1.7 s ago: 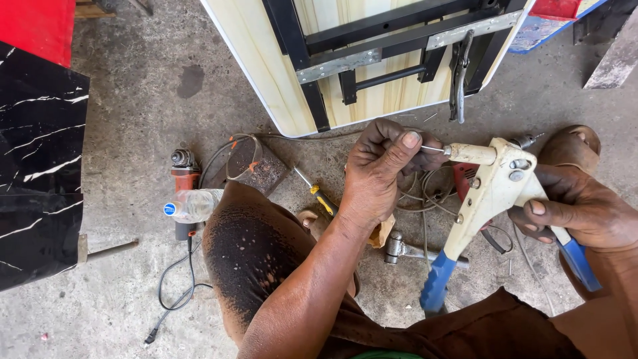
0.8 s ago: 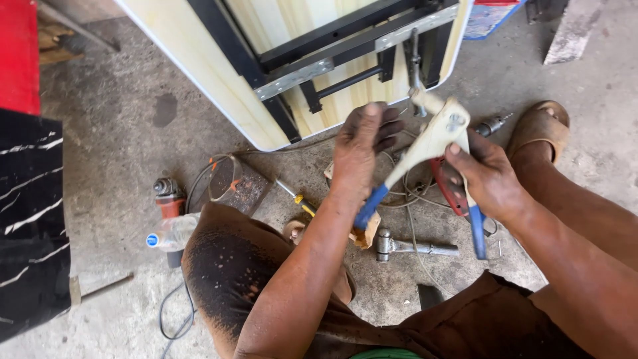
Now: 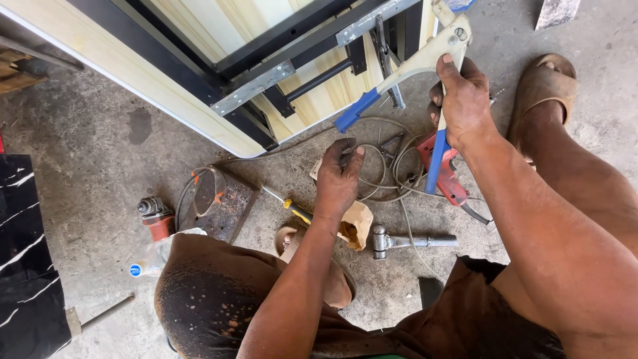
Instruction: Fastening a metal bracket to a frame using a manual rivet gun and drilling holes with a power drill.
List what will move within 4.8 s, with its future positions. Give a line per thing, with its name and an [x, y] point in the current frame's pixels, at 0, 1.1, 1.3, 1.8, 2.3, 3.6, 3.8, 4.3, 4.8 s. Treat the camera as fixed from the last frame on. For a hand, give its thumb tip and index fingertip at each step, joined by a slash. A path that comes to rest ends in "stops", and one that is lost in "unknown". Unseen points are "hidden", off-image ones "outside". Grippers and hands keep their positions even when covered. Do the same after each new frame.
cream rivet gun with blue handles: [431, 58] [423, 48] [425, 44] [431, 42] [428, 41] [435, 44] [434, 45] [426, 50] [433, 46]
left hand: [361, 149]/[356, 141] [364, 110]/[335, 97] [384, 116]/[356, 102] [425, 166]/[365, 107] [414, 148]/[363, 102] [383, 108]/[383, 110] [382, 103]/[381, 105] [423, 149]/[365, 102] [399, 129]/[385, 111]
right hand: [444, 57]/[438, 64] [426, 52]/[423, 52] [426, 45]/[421, 47] [409, 38]/[408, 47] [400, 36]/[405, 40] [422, 69]/[426, 70] [411, 71]/[415, 70] [394, 56]/[400, 61] [401, 40]/[404, 63]

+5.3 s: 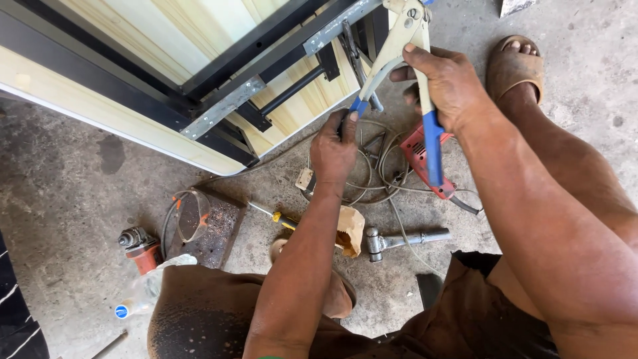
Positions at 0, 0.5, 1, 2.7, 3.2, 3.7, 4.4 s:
cream rivet gun with blue handles: [404, 42] [398, 45] [395, 45] hidden [488, 154] [469, 149] [398, 156]
left hand: [354, 115]/[352, 112] [412, 158]/[341, 112] [374, 138]/[356, 115] [342, 228]/[342, 237] [341, 231]/[342, 239] [343, 225]/[338, 220] [363, 178]/[344, 168]
right hand: [404, 50]/[401, 63] [369, 50]/[367, 64] [370, 31]/[372, 55] unknown

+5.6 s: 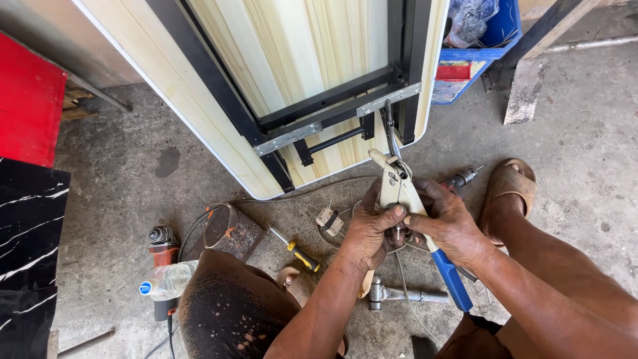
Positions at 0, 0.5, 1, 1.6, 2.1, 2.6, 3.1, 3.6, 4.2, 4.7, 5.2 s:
cream rivet gun with blue handles: [401, 197] [399, 193] [411, 183] [413, 185] [404, 218] [423, 222] [423, 224] [409, 195] [417, 139] [416, 138] [412, 129]
silver blind rivet: [398, 232] hidden hidden [374, 187] [353, 176] [362, 185] [373, 192] [384, 156] [409, 101] [407, 103] hidden
left hand: [406, 205]/[389, 182] [383, 198]/[383, 204] [393, 198]/[395, 202] [358, 186]/[365, 191] [336, 171]/[339, 173] [345, 178]/[348, 182] [368, 186]/[365, 189] [361, 167]/[366, 170] [364, 182]/[354, 171] [363, 183]/[351, 173] [373, 181]/[352, 172]
right hand: [397, 222]/[399, 192] [393, 214]/[401, 178] [407, 203]/[421, 169] [405, 205]/[416, 179] [429, 221]/[412, 225] [444, 219]/[415, 210] [444, 223]/[423, 230] [425, 192]/[418, 197] [430, 136]/[422, 149] [428, 137]/[419, 147] [416, 128]/[413, 136]

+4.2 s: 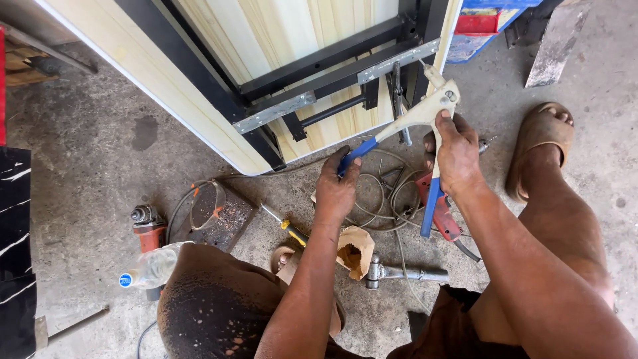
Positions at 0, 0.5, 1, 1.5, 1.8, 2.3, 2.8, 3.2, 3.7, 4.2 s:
cream rivet gun with blue handles: [429, 112] [426, 110] [423, 98] [422, 97] [419, 94] [419, 95] stops
left hand: [362, 163]/[351, 149] [362, 165]/[348, 151] [373, 163]/[349, 149] [404, 194]/[361, 149] [401, 200]/[356, 144] [397, 184]/[357, 143] [378, 170]/[365, 154] [374, 155]/[366, 152] [413, 186]/[366, 150] [379, 180]/[368, 157]
right hand: [445, 108]/[434, 123] [442, 108]/[430, 120] [429, 98]/[423, 108] [426, 92]/[427, 95] [422, 84]/[417, 86] [399, 101]/[390, 110] [395, 90]/[388, 114] [417, 111]/[419, 117] [384, 117]/[393, 115] [386, 102]/[386, 117]

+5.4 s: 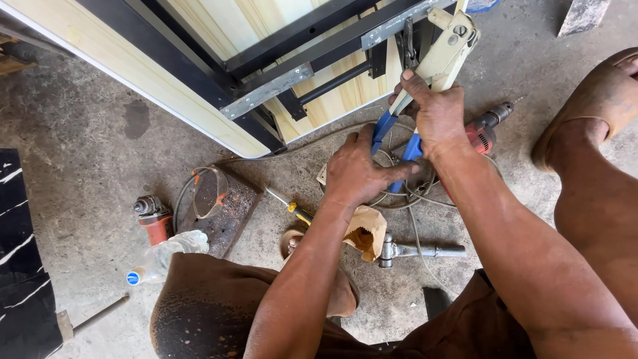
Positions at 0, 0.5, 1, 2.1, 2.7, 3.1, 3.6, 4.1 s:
cream rivet gun with blue handles: [439, 62] [427, 65] [495, 140] [414, 189] [408, 181] stops
steel locking pliers: [408, 45] [408, 45] [408, 45] [408, 45] [409, 60] [401, 116] [553, 160] [549, 155]
left hand: [419, 168]/[372, 128] [391, 153]/[371, 131] [421, 190]/[404, 171] [385, 151]/[381, 146] [395, 148]/[390, 145] [391, 134]/[390, 130] [355, 66]/[361, 63] [358, 48]/[360, 54]
right hand: [400, 73]/[406, 74] [392, 62]/[395, 82] [482, 156]/[485, 154] [424, 183]/[425, 169] [398, 94]/[413, 86] [416, 148]/[427, 146] [581, 182]/[578, 162] [573, 183]/[568, 173]

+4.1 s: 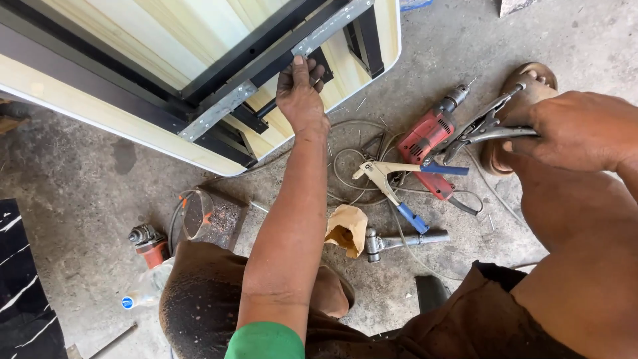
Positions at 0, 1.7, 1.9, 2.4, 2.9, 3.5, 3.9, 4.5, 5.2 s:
red power drill: [427, 137] [435, 130] [435, 131] [438, 132] [430, 143] [445, 134] [499, 129] [387, 202] [378, 162]
steel locking pliers: [486, 127] [573, 154] [577, 129] [585, 106] stops
left hand: [298, 58]/[303, 62] [444, 154]/[414, 126] [444, 158]/[412, 124] [445, 156]/[413, 127] [438, 164]/[404, 140] [458, 161]/[430, 136] [504, 208]/[473, 152] [367, 171]/[386, 169] [343, 120]/[342, 127]
right hand: [508, 148]/[507, 140] [584, 137]/[594, 120] [563, 136]/[573, 117] [529, 109]/[540, 95] [527, 103]/[537, 89] [517, 107]/[527, 98] [465, 135]/[479, 120] [390, 204]/[396, 166] [381, 212]/[395, 189]

